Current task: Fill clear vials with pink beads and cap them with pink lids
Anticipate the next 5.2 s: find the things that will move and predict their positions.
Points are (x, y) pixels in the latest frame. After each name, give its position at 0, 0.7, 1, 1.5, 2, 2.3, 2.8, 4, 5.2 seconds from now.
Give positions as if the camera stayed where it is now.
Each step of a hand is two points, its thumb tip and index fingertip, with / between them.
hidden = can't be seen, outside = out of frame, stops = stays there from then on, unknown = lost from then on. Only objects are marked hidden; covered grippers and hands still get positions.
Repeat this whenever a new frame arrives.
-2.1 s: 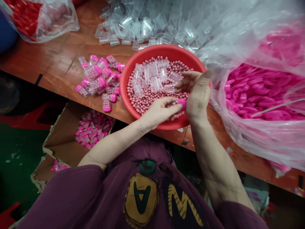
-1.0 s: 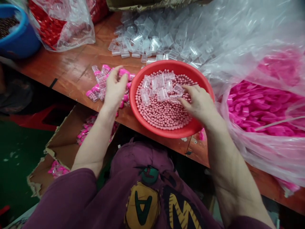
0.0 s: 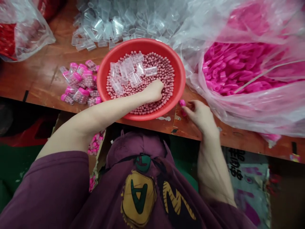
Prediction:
clear plastic vial: (161, 93) (150, 91) (144, 93) (144, 89) (144, 90) (140, 90) (144, 97) hidden hidden
pink plastic lid: (183, 104) (152, 79) (141, 82) (136, 79) (137, 81) (132, 83) (137, 91) hidden hidden
clear plastic vial: (151, 71) (151, 71) (151, 71) (151, 71) (151, 71) (151, 71) hidden (150, 71) (169, 86)
left hand: (156, 95)/(159, 94) (153, 93)/(157, 89) (150, 86)/(150, 87) (148, 84)/(150, 84) (148, 84)/(150, 85) (148, 84)/(149, 86) (158, 96)/(154, 97) unknown
right hand: (184, 106)/(186, 104) (160, 82)/(161, 74) (151, 84)/(150, 78) (150, 81)/(148, 77) (151, 83)/(148, 80) (148, 87)/(143, 86) (143, 64)/(131, 66) (149, 75)/(148, 62) (205, 80)/(223, 73)

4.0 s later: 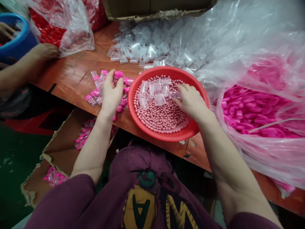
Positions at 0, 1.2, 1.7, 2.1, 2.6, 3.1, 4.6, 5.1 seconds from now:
clear plastic vial: (175, 95) (192, 114) (184, 116) (180, 113) (186, 106) (176, 116) (172, 115) (176, 122)
pink plastic lid: hidden hidden hidden hidden hidden hidden (175, 107) (180, 115)
right hand: (174, 98)/(174, 87) (221, 114)/(239, 111) (198, 123)/(199, 117) (206, 131)/(210, 121) (205, 122)/(201, 118) unknown

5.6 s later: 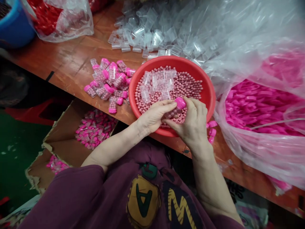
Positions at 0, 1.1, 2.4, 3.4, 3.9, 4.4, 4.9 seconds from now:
clear plastic vial: hidden (171, 96) (183, 110) (173, 115) (177, 111) (175, 109) (180, 120)
pink plastic lid: hidden hidden (228, 105) (181, 106) (187, 98) (178, 100) (185, 111)
left hand: (182, 102)/(181, 104) (166, 102)/(166, 105) (184, 115)/(186, 111) (184, 101)/(176, 114) (175, 115)/(182, 107) (183, 107)/(180, 105) (191, 114)/(184, 115)
right hand: (164, 118)/(180, 98) (177, 97)/(175, 99) (222, 109)/(228, 110) (186, 112)/(184, 110) (191, 105)/(189, 101) (184, 107)/(178, 103) (200, 82)/(171, 89)

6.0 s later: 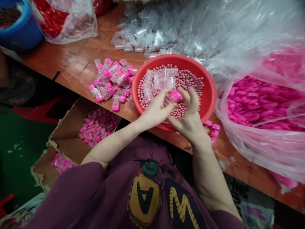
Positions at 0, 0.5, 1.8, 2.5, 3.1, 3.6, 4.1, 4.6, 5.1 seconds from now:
clear plastic vial: hidden (170, 97) (178, 103) (183, 102) (183, 104) (182, 105) (184, 113) (180, 108) (171, 101)
pink plastic lid: hidden hidden hidden (221, 116) (187, 95) (186, 97) (190, 106) (187, 101) (175, 96)
left hand: (173, 99)/(172, 89) (164, 94)/(168, 98) (185, 99)/(185, 98) (181, 108)/(189, 94) (191, 102)/(188, 101) (188, 101)/(187, 102) (202, 109)/(190, 111) (191, 97)/(185, 105) (177, 97)/(176, 95)
right hand: (170, 112)/(185, 89) (168, 103)/(169, 96) (190, 121)/(189, 117) (218, 117)/(221, 114) (190, 100)/(190, 97) (189, 102)/(185, 98) (203, 86)/(186, 85) (173, 111)/(185, 92) (171, 113)/(181, 89)

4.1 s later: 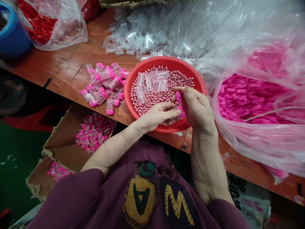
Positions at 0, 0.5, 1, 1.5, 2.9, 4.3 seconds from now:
clear plastic vial: (175, 114) (172, 109) (163, 102) (109, 76) hidden hidden
pink plastic lid: (180, 107) (178, 102) (166, 97) (112, 73) hidden hidden
clear plastic vial: hidden hidden hidden (142, 95) (153, 82) (169, 100)
left hand: (191, 110)/(181, 112) (181, 98)/(176, 106) (168, 98)/(168, 96) (121, 74)/(124, 69) (147, 77)/(150, 78) (174, 101)/(174, 92)
right hand: (191, 88)/(176, 86) (165, 113)/(175, 94) (164, 115)/(172, 90) (142, 101)/(142, 93) (155, 81)/(152, 82) (169, 106)/(163, 102)

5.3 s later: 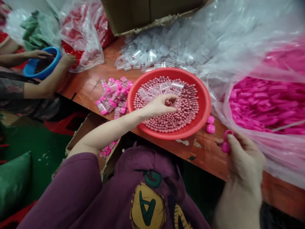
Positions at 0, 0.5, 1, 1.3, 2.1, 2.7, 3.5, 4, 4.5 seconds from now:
clear plastic vial: (174, 102) (164, 104) (175, 111) (168, 99) (160, 106) (160, 106) (155, 105) (161, 108) (160, 107)
pink plastic lid: (227, 141) (187, 110) (195, 110) (190, 105) (160, 97) (163, 96) (152, 99) (160, 106) (158, 104)
left hand: (177, 110)/(181, 102) (164, 106)/(169, 107) (183, 109)/(181, 110) (169, 102)/(168, 99) (162, 101)/(161, 100) (161, 103)/(160, 100) (165, 99)/(161, 102) (168, 107)/(166, 107) (167, 104)/(165, 103)
right hand: (224, 134)/(228, 132) (190, 103)/(195, 97) (199, 104)/(205, 99) (195, 98)/(198, 94) (168, 101)/(166, 97) (170, 100)/(168, 96) (161, 104)/(157, 101) (171, 84)/(155, 95) (173, 86)/(167, 93)

